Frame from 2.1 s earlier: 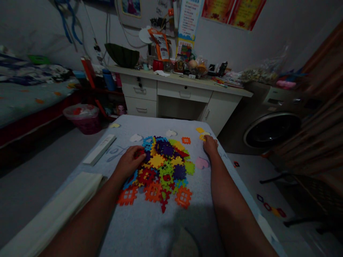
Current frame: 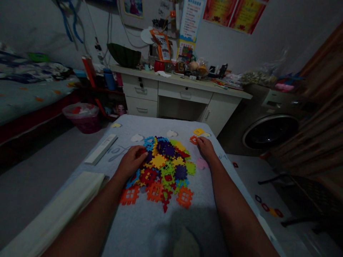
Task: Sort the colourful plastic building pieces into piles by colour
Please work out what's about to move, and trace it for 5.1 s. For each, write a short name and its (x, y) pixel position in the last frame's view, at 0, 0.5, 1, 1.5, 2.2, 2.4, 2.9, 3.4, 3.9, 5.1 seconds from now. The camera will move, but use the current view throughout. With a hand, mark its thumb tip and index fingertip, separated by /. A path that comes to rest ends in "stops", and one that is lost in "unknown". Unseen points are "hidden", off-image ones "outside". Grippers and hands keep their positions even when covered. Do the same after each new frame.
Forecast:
small orange square piece: (194, 140) (203, 144) stops
yellow toothed piece: (175, 143) (175, 143) (175, 143) (175, 143) (196, 135) (200, 133) stops
lime green toothed piece: (181, 147) (181, 147) (181, 147) (181, 147) (181, 147) (181, 147) (181, 147) (181, 147) (175, 141) (205, 155)
right hand: (197, 140)/(195, 142) (206, 142)/(206, 139) (203, 146)/(204, 142) (182, 149)/(181, 144) (194, 140)/(196, 136) (200, 136)/(202, 133) (203, 136)/(203, 134) (200, 135)/(198, 130) (178, 148)/(173, 142) (208, 155)/(207, 152)

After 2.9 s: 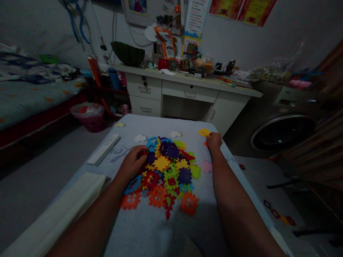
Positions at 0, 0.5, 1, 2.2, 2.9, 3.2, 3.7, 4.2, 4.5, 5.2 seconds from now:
lime green toothed piece: (181, 144) (181, 144) (180, 144) (212, 158) (213, 159) hidden hidden hidden (214, 160) (214, 160)
lime green square piece: (196, 171) (196, 171) (196, 171) (196, 171) (196, 171) (195, 171) (196, 172) (209, 160) (225, 152) (217, 161)
right hand: (209, 137)/(209, 135) (206, 136)/(204, 131) (182, 149)/(177, 143) (214, 158)/(213, 154) (214, 165)/(212, 155) (201, 171)/(200, 165) (200, 168)/(199, 167) (210, 157)/(211, 155) (226, 154)/(228, 152) (221, 165)/(219, 158)

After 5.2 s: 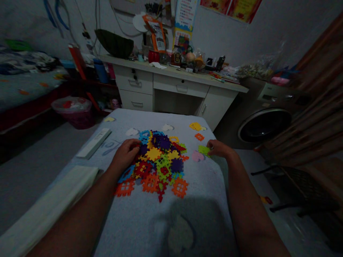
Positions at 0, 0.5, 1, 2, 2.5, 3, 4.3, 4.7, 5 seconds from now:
yellow open frame piece: (174, 139) (174, 139) (174, 139) (174, 139) (163, 141) (165, 140) hidden (194, 126) (193, 126)
left hand: (137, 149)/(140, 144) (138, 148)/(140, 141) (138, 142)/(139, 138) (139, 146)/(140, 142) (138, 147)/(140, 143) (138, 147)/(140, 142) (138, 147)/(140, 142) (138, 147)/(140, 142) (138, 143)/(140, 141)
right hand: (210, 154)/(208, 149) (176, 142)/(175, 138) (153, 138)/(153, 132) (179, 141)/(178, 139) (171, 145)/(166, 144) (173, 143)/(167, 140) unknown

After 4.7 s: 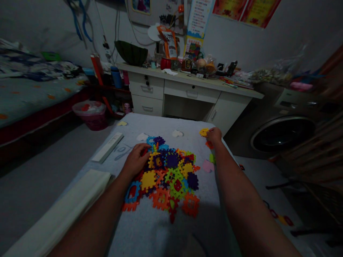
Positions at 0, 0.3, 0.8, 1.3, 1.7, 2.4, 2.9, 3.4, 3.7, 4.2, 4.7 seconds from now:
purple square piece: (173, 160) (173, 160) (173, 160) (173, 160) (173, 159) (182, 130) (178, 131) stops
purple gear-shaped piece: (159, 141) (159, 141) (159, 141) (159, 141) (159, 141) (159, 141) (159, 141) (159, 141) (159, 141) (164, 143) (183, 130)
right hand: (209, 134)/(208, 132) (207, 133)/(207, 132) (191, 153)/(189, 152) (180, 153)/(180, 152) (176, 157)/(176, 155) (186, 131)/(186, 129) (184, 137)/(179, 135) (169, 141)/(163, 137) (165, 145)/(159, 137) (169, 146)/(166, 140) (185, 131)/(188, 129)

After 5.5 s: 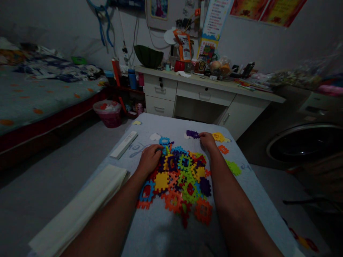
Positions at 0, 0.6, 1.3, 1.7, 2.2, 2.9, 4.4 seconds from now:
purple toothed piece: hidden hidden (177, 149) (177, 148) (186, 134) (190, 137) hidden
right hand: (202, 138)/(198, 136) (177, 146)/(171, 146) (180, 147)/(174, 145) (179, 148)/(176, 147) (193, 137)/(193, 137) (198, 138)/(197, 140) (180, 144)/(176, 142)

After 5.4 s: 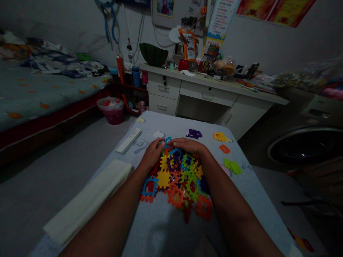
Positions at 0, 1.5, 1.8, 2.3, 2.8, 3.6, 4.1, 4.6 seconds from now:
lime green open frame piece: (188, 160) (194, 151) (214, 147) (231, 165) (229, 165) (235, 168) stops
small lime green piece: hidden hidden hidden (199, 154) (199, 154) (199, 154) (198, 153) (206, 153)
left hand: (164, 143)/(166, 140) (165, 145)/(166, 144) (167, 148)/(167, 146) (168, 149)/(166, 146) (163, 150)/(161, 143) (165, 151)/(164, 147) (163, 168)/(161, 156) (162, 168)/(161, 159)
right hand: (173, 145)/(168, 147) (198, 153)/(199, 149) (220, 148)/(218, 146) (238, 167)/(232, 162) (232, 169)/(226, 165) (209, 159)/(204, 155) (203, 162)/(202, 150) (210, 159)/(208, 152)

